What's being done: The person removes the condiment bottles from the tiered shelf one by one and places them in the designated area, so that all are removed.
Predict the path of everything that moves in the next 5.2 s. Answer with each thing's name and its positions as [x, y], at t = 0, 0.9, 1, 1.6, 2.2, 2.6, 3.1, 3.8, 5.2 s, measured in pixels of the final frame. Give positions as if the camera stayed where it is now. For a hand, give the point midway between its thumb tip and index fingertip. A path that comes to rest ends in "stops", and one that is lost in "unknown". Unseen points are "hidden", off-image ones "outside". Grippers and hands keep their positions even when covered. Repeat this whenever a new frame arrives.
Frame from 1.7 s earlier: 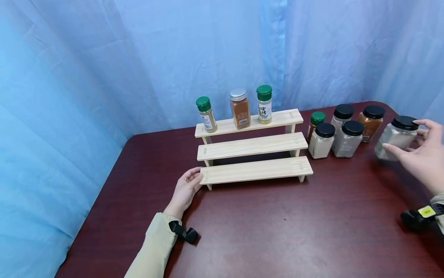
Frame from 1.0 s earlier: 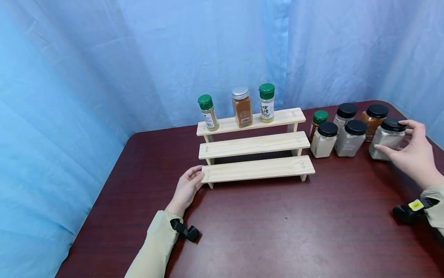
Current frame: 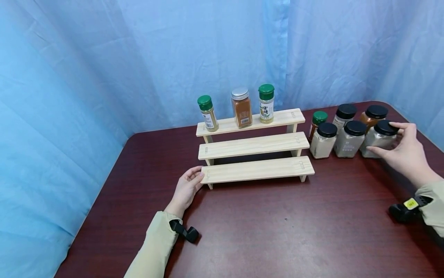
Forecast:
right hand: [384, 135] [407, 115] [404, 113] [353, 127] [317, 126] [299, 120] [288, 109] [270, 100] [269, 104]

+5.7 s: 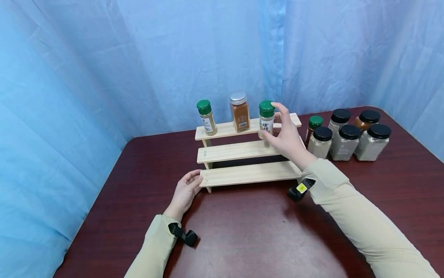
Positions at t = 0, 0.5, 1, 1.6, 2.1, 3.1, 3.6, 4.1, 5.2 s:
green-capped spice bottle with bold characters on its label: [266, 120] [271, 137] [286, 149] [314, 160] [327, 161] [331, 161] [332, 160] [332, 156] [332, 156]
right hand: [269, 119] [276, 134] [292, 145] [319, 155] [331, 155] [336, 158] [335, 157] [335, 154] [306, 136]

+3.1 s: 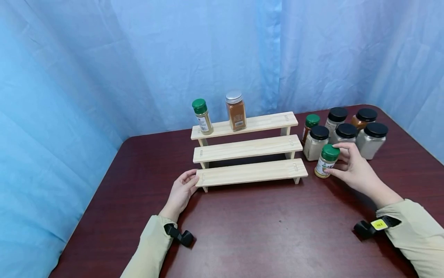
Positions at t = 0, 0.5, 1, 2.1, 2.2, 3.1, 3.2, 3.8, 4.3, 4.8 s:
right hand: [332, 157] [332, 156] [332, 153] [302, 135] [297, 133] [253, 111] [250, 110] [241, 109] stops

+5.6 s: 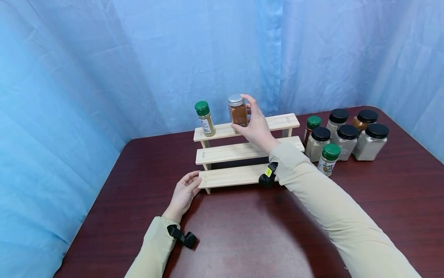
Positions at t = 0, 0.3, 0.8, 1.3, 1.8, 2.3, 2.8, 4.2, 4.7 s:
silver-lidded jar of orange-brown spice: [238, 113] [238, 116] [243, 122] [249, 132] [252, 143] [264, 155] [279, 162] [367, 154] [368, 156]
right hand: [240, 111] [240, 113] [245, 120] [252, 131] [256, 144] [269, 156] [284, 163] [374, 155] [374, 152]

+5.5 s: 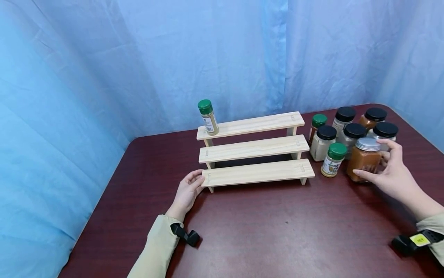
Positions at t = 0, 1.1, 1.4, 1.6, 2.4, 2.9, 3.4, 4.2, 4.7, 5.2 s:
right hand: [368, 152] [370, 154] [369, 152] [367, 152] [365, 132] [315, 125] [271, 113] [222, 111] [213, 114] [212, 116]

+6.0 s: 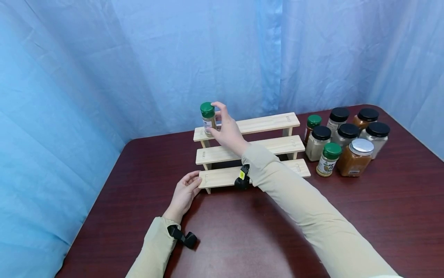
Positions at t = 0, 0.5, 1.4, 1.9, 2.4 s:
green-capped bottle of tan spice with fine-print label: [209, 120] [215, 125] [230, 140] [242, 151] [268, 156]
right hand: [213, 116] [220, 121] [236, 134] [248, 146] [274, 150]

